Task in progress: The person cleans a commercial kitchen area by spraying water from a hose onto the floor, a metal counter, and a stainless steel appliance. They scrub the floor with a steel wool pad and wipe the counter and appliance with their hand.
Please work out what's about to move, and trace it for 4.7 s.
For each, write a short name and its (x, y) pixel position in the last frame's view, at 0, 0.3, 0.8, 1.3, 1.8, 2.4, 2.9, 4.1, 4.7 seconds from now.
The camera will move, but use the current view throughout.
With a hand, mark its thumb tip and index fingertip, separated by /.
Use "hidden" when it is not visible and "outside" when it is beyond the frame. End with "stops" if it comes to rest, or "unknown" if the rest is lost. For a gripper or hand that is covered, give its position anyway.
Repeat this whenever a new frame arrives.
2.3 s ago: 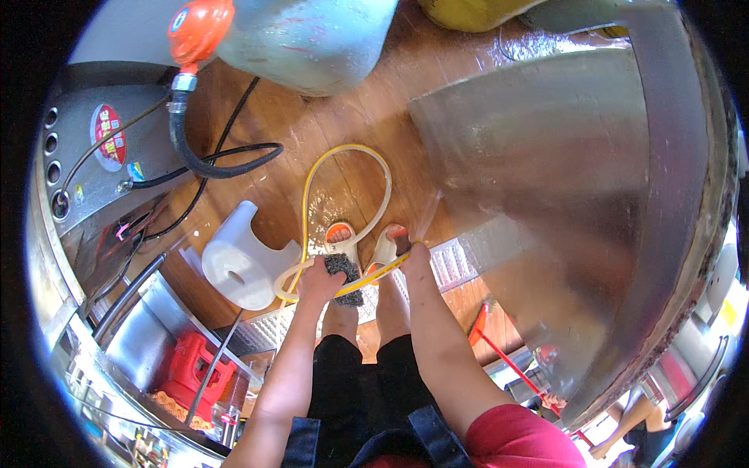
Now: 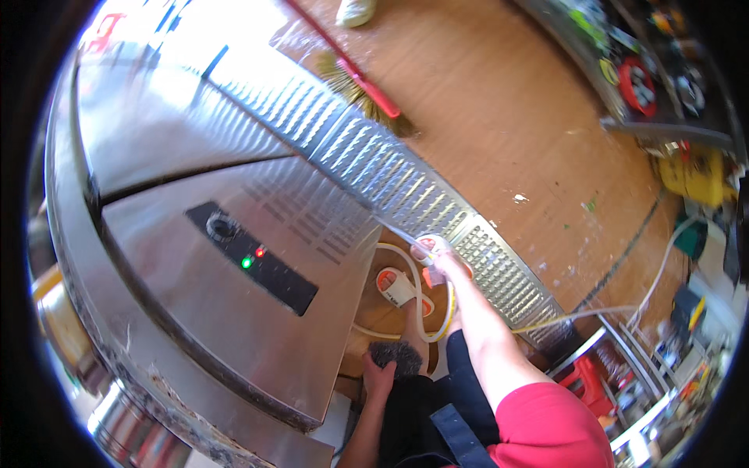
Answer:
translucent hose with yellow stripe: (449, 310) (439, 307) (442, 302) (446, 297) (386, 278) (376, 239) (354, 277) (362, 270) (358, 265)
steel wool pad: (396, 357) (386, 362) (405, 353) (423, 344) (430, 328) (418, 314) (378, 321) (438, 343) (431, 342)
orange scrub sponge: (433, 276) (418, 274) (395, 273) (375, 272) (358, 271) (352, 226) (346, 238) (341, 248) (330, 250)
left hand: (393, 362)/(374, 350) (380, 369)/(361, 356) (408, 362)/(385, 354) (423, 350)/(417, 352) (434, 332)/(433, 335) (421, 317)/(416, 321) (378, 328)/(372, 331) (436, 358)/(435, 360) (427, 356)/(427, 358)
right hand: (426, 247)/(422, 247) (414, 258)/(418, 254) (408, 272)/(412, 264) (412, 287)/(415, 281) (347, 266)/(350, 258) (365, 222)/(361, 218) (343, 235)/(347, 234) (334, 246)/(336, 244) (341, 250)/(336, 244)

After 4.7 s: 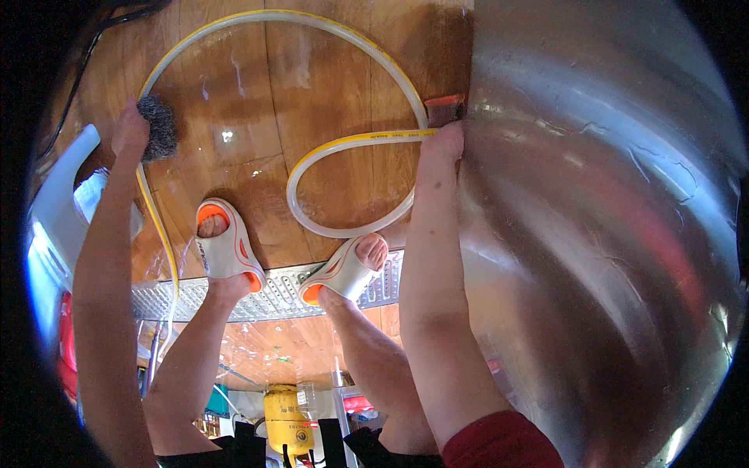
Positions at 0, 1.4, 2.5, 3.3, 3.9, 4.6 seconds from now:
translucent hose with yellow stripe: (396, 137) (390, 177) (362, 443) outside hidden hidden
steel wool pad: (156, 128) (154, 128) (265, 243) (178, 287) (158, 329) (175, 312)
orange scrub sponge: (445, 110) (440, 154) (296, 432) outside hidden hidden
left hand: (133, 117)/(130, 110) (133, 115)/(136, 101) (251, 247)/(242, 217) (172, 305)/(167, 298) (157, 345)/(157, 335) (187, 334)/(194, 332)
right hand: (430, 124)/(440, 123) (443, 165)/(439, 164) (271, 394)/(268, 376) (194, 465)/(188, 430) unknown

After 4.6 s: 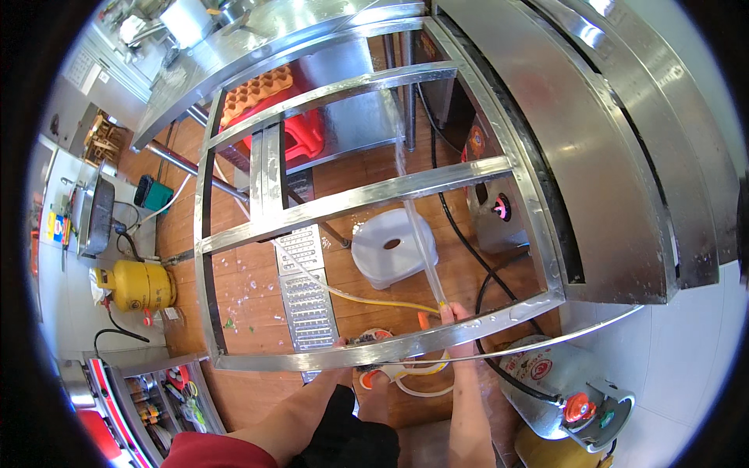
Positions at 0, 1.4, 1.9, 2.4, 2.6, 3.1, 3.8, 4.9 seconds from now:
translucent hose with yellow stripe: (445, 357) (402, 336) (402, 360) (394, 364) (388, 357) (362, 347) (387, 361) (414, 411)
steel wool pad: (364, 343) (367, 360) (347, 361) (332, 355) (344, 350) (341, 350) (344, 351) hidden
orange scrub sponge: (428, 319) (378, 313) (378, 339) (368, 343) (366, 330) (345, 318) (364, 332) (395, 387)
left hand: (355, 349)/(347, 345) (357, 361)/(354, 351) (339, 364)/(329, 361) (325, 359)/(316, 357) (336, 355)/(326, 353) (334, 355)/(324, 353) (337, 354)/(328, 351) (364, 340)/(361, 331)
right hand: (443, 308)/(442, 311) (377, 288)/(381, 294) (374, 315)/(378, 322) (368, 322)/(372, 326) (370, 310)/(373, 315) (353, 301)/(353, 303) (368, 313)/(372, 318) (399, 365)/(396, 365)

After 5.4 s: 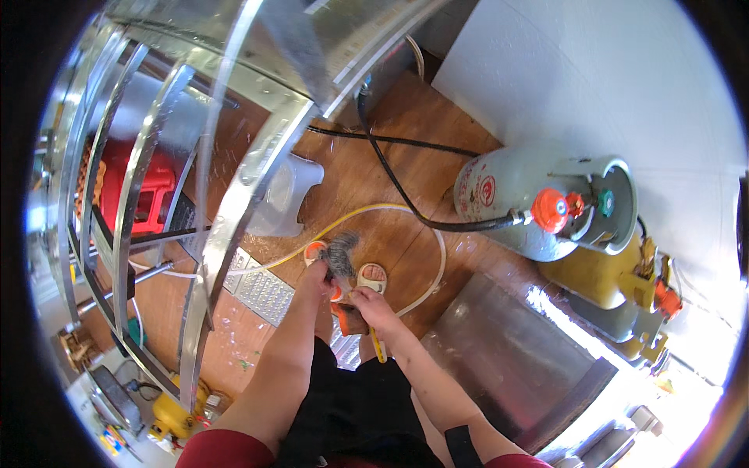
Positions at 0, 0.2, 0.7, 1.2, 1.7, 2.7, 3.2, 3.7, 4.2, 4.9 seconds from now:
translucent hose with yellow stripe: (378, 344) (374, 349) (391, 319) (407, 277) (424, 267) (359, 344) (391, 339) (388, 350) (361, 283) (476, 272)
steel wool pad: (338, 254) (340, 267) (336, 266) (341, 260) (341, 257) (333, 257) (325, 265) (315, 264) (351, 218) (545, 108)
orange scrub sponge: (349, 318) (346, 320) (390, 282) (437, 257) (454, 254) (379, 329) (348, 311) (360, 303) (367, 251) (511, 255)
left hand: (329, 256)/(333, 256) (324, 263)/(325, 254) (328, 271)/(323, 254) (332, 264)/(329, 246) (332, 260)/(330, 242) (323, 257)/(323, 241) (315, 267)/(315, 252) (305, 266)/(305, 249) (345, 213)/(339, 215) (540, 100)/(536, 122)
right hand: (350, 292)/(347, 292) (354, 291)/(352, 291) (406, 268)/(402, 271) (453, 261)/(447, 260) (466, 259)/(463, 256) (389, 326)/(388, 327) (352, 296)/(351, 296) (376, 292)/(373, 298) (392, 244)/(382, 242) (526, 269)/(517, 263)

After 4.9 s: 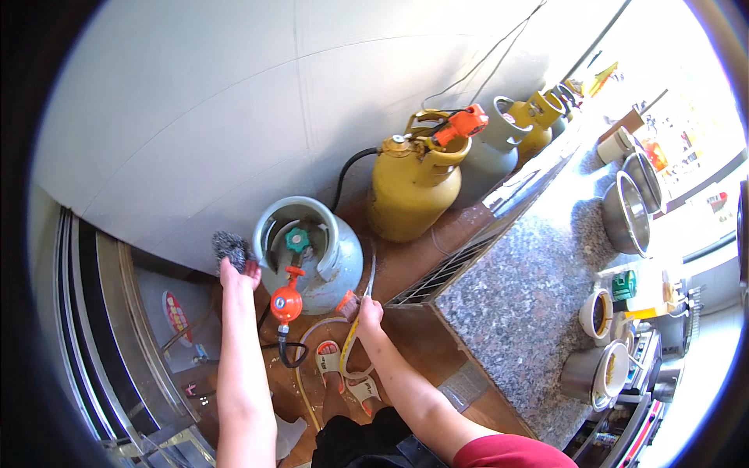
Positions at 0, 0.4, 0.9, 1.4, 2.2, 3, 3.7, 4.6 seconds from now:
translucent hose with yellow stripe: (349, 342) (356, 304) (411, 263) (453, 237) (448, 232) (458, 222) stops
steel wool pad: (233, 249) (251, 221) (253, 221) (245, 223) stops
orange scrub sponge: (349, 305) (377, 262) (445, 219) (488, 198) (485, 196) (492, 188) stops
left hand: (225, 254)/(242, 260) (245, 227)/(239, 244) (246, 229)/(237, 245) (238, 230)/(230, 244) stops
right hand: (366, 294)/(360, 300) (397, 259)/(390, 263) (465, 222)/(458, 222) (503, 202)/(500, 201) (497, 201)/(493, 199) (508, 192)/(505, 192) stops

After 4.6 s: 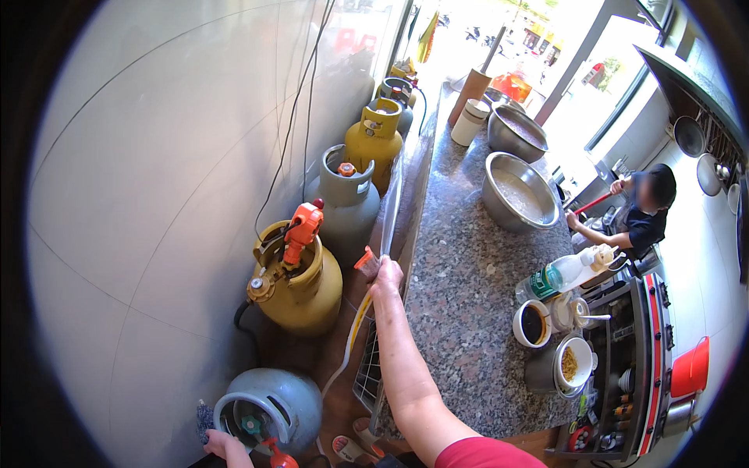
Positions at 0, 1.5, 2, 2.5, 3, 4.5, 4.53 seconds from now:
translucent hose with yellow stripe: (359, 318) (366, 312) (357, 357) (354, 444) outside outside outside
steel wool pad: (205, 421) (208, 422) (210, 421) (208, 419) (205, 417) (342, 462) (342, 462)
orange scrub sponge: (369, 264) (382, 259) (351, 316) (346, 423) (389, 447) hidden hidden
left hand: (207, 431)/(210, 442) (208, 432)/(215, 445) (210, 433)/(214, 446) (211, 431)/(218, 441) (210, 427)/(214, 434) outside/(328, 462) outside/(329, 456)
right hand: (384, 256)/(380, 258) (397, 253)/(392, 257) (359, 312)/(353, 311) (352, 416)/(346, 416) (396, 442)/(391, 442) (449, 454)/(446, 456) (446, 456)/(444, 458)

